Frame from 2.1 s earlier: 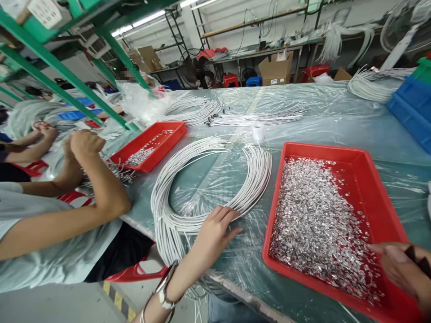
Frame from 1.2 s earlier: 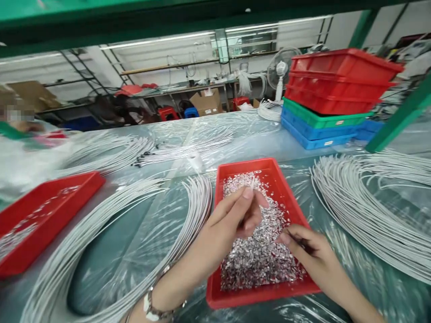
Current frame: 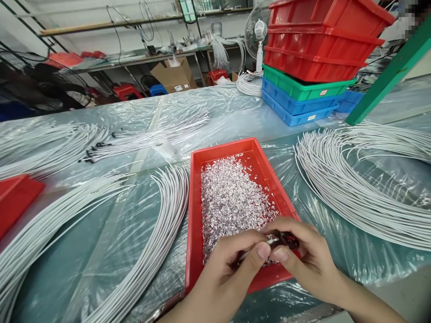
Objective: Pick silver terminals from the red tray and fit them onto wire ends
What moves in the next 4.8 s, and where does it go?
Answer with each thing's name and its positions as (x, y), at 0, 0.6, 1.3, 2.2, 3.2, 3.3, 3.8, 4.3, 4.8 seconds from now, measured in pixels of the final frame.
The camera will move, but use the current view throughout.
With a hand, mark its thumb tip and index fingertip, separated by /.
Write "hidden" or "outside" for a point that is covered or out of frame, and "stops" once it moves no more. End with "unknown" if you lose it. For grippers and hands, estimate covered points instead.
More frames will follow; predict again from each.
small dark snips: (284, 240) (283, 240) (283, 241) (295, 230) (299, 237) (299, 237) (301, 239) (300, 234) (298, 232)
left hand: (269, 242)/(263, 276) (264, 252)/(273, 268) (262, 253)/(276, 272) (264, 251)/(269, 272) (271, 249)/(275, 284) (268, 248)/(273, 284) (262, 247)/(262, 248) (261, 245)/(264, 257) (264, 236)/(262, 261)
right hand: (269, 250)/(264, 243) (267, 254)/(263, 244) (265, 250)/(264, 248) (284, 253)/(274, 235) (272, 251)/(279, 253) (273, 249)/(278, 252) (272, 241)/(275, 246) (272, 240)/(280, 247) (270, 239)/(280, 245)

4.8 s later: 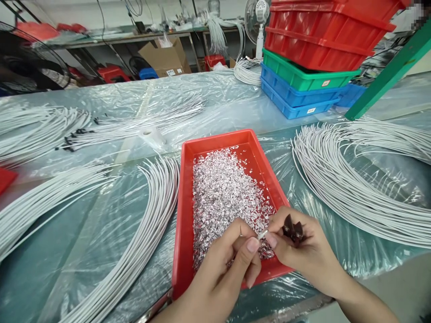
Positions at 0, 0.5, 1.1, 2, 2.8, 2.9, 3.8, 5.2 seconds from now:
white wire: (261, 236) (261, 239) (261, 243) (261, 242) (260, 241) (261, 241) (260, 241) (260, 255)
left hand: (257, 235)/(254, 261) (256, 236)/(261, 258) (258, 234)/(260, 263) (258, 239)/(255, 261) (257, 236)/(257, 261) (257, 235)/(257, 263) (257, 235)/(257, 260) (261, 244)/(256, 280)
right hand: (263, 237)/(274, 244) (262, 241)/(272, 246) (266, 248)/(277, 253) (262, 245)/(275, 249) (264, 247)/(274, 250) (263, 248)/(274, 250) (261, 244)/(264, 239) (269, 228)/(271, 238)

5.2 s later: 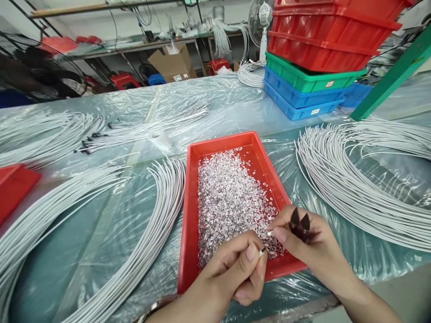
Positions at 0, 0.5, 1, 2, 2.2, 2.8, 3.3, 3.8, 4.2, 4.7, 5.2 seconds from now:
white wire: (261, 253) (262, 259) (261, 263) (260, 267) (259, 268) (260, 268) (259, 265) stops
small dark snips: (300, 227) (276, 270) (275, 264) (272, 266) (273, 266) (273, 266) (271, 267) (271, 266) (272, 264) (270, 262) (270, 261)
left hand: (262, 242)/(257, 277) (259, 252)/(257, 284) (263, 256)/(246, 293) (263, 254)/(248, 291) (264, 255)/(248, 290) (266, 258)/(249, 295) (261, 254)/(241, 287) (262, 250)/(241, 287) (262, 252)/(242, 291) (261, 255)/(241, 290) (261, 251)/(241, 286)
right hand: (270, 228)/(272, 237) (268, 306)/(266, 255) (267, 273)/(272, 245) (265, 270)/(267, 244) (265, 268)/(268, 245) (263, 260)/(268, 246) (264, 258)/(267, 251) (262, 262)/(271, 245) (265, 251)/(268, 245) (262, 255)/(269, 241) (269, 246)/(269, 241)

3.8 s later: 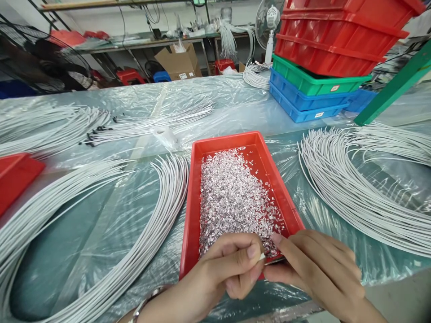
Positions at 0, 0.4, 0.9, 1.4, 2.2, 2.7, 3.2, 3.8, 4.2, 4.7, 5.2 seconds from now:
white wire: (262, 257) (263, 258) (263, 256) (263, 256) (262, 255) (263, 255) (262, 249) (269, 256) (269, 250) (266, 236) (266, 233)
small dark snips: (275, 260) (276, 258) (274, 256) (274, 255) (274, 254) (274, 254) (274, 256) (298, 247) (299, 244) (295, 237) (294, 235)
left hand: (267, 244)/(246, 279) (267, 246)/(246, 282) (266, 249)/(245, 282) (266, 245)/(245, 278) (266, 245)/(247, 282) (265, 244)/(253, 281) (265, 242)/(245, 276) (269, 245)/(259, 280) (266, 241)/(258, 276) (263, 234)/(257, 263) (263, 230)/(257, 257)
right hand: (267, 256)/(275, 241) (269, 246)/(273, 240) (266, 250)/(274, 237) (273, 241)/(273, 237) (276, 240)/(277, 238) (274, 244)/(277, 238) (265, 259)/(271, 240) (273, 249)/(271, 254) (269, 253)/(274, 254) (269, 236)/(273, 241) (270, 235)/(274, 242)

